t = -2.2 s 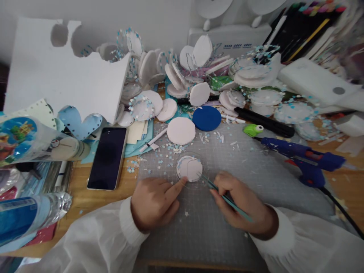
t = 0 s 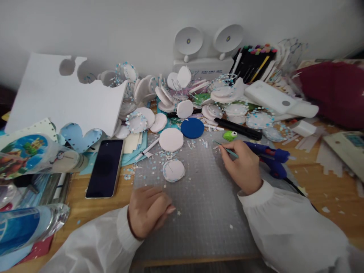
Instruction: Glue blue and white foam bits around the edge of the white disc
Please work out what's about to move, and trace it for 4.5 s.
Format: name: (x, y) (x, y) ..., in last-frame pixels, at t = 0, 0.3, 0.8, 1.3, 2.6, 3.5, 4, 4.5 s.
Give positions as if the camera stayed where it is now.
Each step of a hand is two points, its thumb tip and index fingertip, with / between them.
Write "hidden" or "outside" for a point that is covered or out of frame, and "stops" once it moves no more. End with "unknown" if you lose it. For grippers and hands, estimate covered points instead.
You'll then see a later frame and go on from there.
teal tweezers: (231, 151) (233, 152) (230, 149) (236, 152) (225, 168) (208, 186) (208, 186) (221, 185)
left hand: (172, 204)/(170, 210) (172, 209)/(162, 223) (173, 205)/(163, 222) (172, 205)/(163, 223) (171, 191)/(173, 204) (181, 194)/(177, 199) (179, 194)/(177, 197) (183, 196)/(186, 200)
right hand: (222, 148)/(223, 150) (224, 148)/(225, 149) (222, 146)/(225, 147) (227, 147)/(229, 148) (221, 166)/(229, 170) (204, 185)/(212, 187) (205, 184)/(212, 186) (213, 186)/(220, 189)

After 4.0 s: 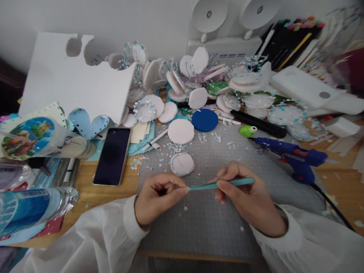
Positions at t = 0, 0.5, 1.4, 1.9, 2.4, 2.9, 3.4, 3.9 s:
teal tweezers: (222, 184) (239, 185) (183, 220) (200, 204) (210, 199) (212, 196) (211, 195) (218, 189)
left hand: (188, 190)/(185, 193) (192, 193)/(194, 197) (188, 202)/(190, 215) (193, 224)/(186, 250) (191, 245)/(170, 265) (193, 241)/(169, 260) (193, 239)/(169, 259) (193, 239)/(170, 258)
right hand: (218, 182)/(226, 184) (228, 186)/(237, 190) (247, 212)/(240, 212) (205, 218)/(199, 215) (199, 196)/(198, 195) (202, 194)/(202, 194) (200, 192)/(198, 192) (209, 188)/(212, 190)

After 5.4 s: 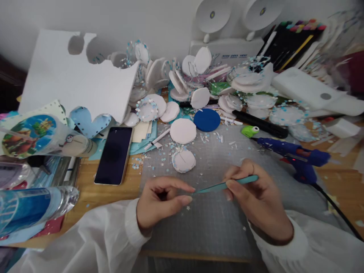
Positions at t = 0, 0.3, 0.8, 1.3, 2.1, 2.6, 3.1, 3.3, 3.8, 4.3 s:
teal tweezers: (226, 185) (226, 185) (228, 183) (227, 184) (204, 198) (184, 219) (182, 218) stops
blue hot glue gun: (294, 153) (294, 153) (294, 153) (294, 153) (294, 153) (294, 153) (300, 155) (316, 153) (241, 172) (241, 171)
left hand: (191, 199)/(194, 192) (193, 201)/(195, 191) (193, 195)/(195, 197) (194, 195)/(194, 199) (196, 196)/(201, 204) (191, 197)/(191, 216) (193, 200)/(188, 220) (194, 200)/(188, 222) (194, 200)/(185, 222) (193, 203)/(184, 224)
right hand: (228, 182)/(238, 184) (228, 182)/(239, 185) (231, 179)/(241, 182) (227, 181)/(239, 184) (218, 214)/(215, 229) (270, 202)/(280, 206) (279, 161)/(293, 163) (272, 159)/(292, 167) (231, 179)/(241, 192) (231, 178)/(241, 193)

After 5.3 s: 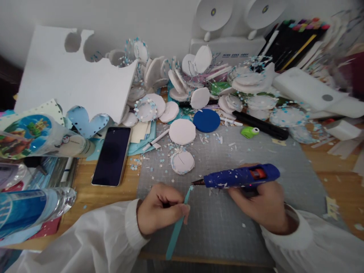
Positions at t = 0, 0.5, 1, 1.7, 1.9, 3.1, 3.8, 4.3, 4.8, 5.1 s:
teal tweezers: (179, 221) (180, 222) (183, 223) (223, 220) (236, 201) (228, 205) (226, 202) (223, 203) (224, 204) (225, 206)
blue hot glue gun: (242, 177) (314, 165) (310, 165) stops
left hand: (194, 208)/(182, 229) (195, 206)/(186, 227) (192, 203)/(192, 221) (187, 201)/(192, 197) (182, 191)/(188, 172) (184, 197)/(192, 184) (184, 195)/(193, 182) (186, 195)/(193, 183) (173, 188)/(173, 187) (190, 189)/(184, 155)
right hand: (231, 181)/(233, 178) (289, 170)/(302, 172) (225, 221)/(227, 232) (214, 207)/(225, 230) (223, 190)/(238, 203) (216, 193)/(230, 206) (214, 190)/(218, 201) (216, 192)/(215, 202) (213, 193)/(216, 205) (213, 196)/(218, 206)

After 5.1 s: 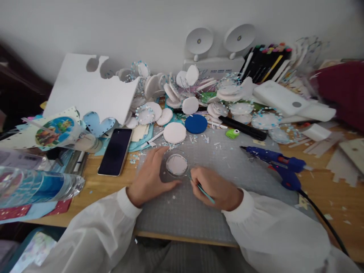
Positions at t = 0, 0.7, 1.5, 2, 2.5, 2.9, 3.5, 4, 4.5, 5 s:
teal tweezers: (202, 190) (219, 180) (197, 169) (197, 167) (213, 160) (212, 166) (201, 174) (202, 177) (203, 180) (201, 180)
white foam disc with wire rings: (177, 164) (162, 168) (153, 171) (153, 165) (165, 163) (178, 156) stops
left hand: (178, 179)/(172, 149) (167, 177)/(160, 151) (157, 180)/(146, 152) (158, 176)/(146, 149) (169, 174)/(162, 148) (184, 180)/(176, 144) (174, 179)/(178, 173) (174, 181)/(177, 179) (175, 183)/(175, 184) (175, 187)/(174, 189)
right hand: (194, 183)/(196, 189) (208, 174)/(212, 172) (189, 166)/(189, 161) (191, 164)/(189, 160) (207, 157)/(212, 155) (207, 160)/(214, 161) (196, 170)/(204, 170) (198, 173)/(205, 173) (199, 179)/(206, 176) (199, 176)/(206, 175)

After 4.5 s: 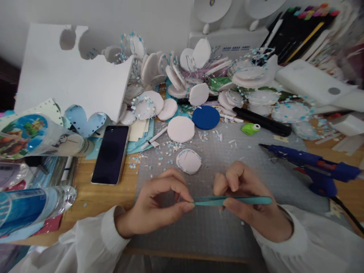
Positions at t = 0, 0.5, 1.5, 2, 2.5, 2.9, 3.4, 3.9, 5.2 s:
teal tweezers: (233, 201) (230, 202) (241, 202) (236, 210) (233, 219) (237, 206) (235, 203) (261, 199) (251, 189)
left hand: (194, 206)/(193, 206) (196, 214)/(193, 215) (190, 197)/(193, 200) (189, 202)/(191, 208) (191, 203)/(191, 209) (190, 202)/(190, 207) (190, 201)/(192, 207) (194, 197)/(194, 202) (197, 204)/(196, 207)
right hand: (227, 200)/(235, 194) (229, 198)/(234, 193) (239, 199)/(248, 196) (239, 215)/(249, 206) (238, 228)/(245, 215) (236, 209)/(247, 205) (238, 208)/(249, 204) (239, 180)/(231, 194) (244, 170)/(232, 185)

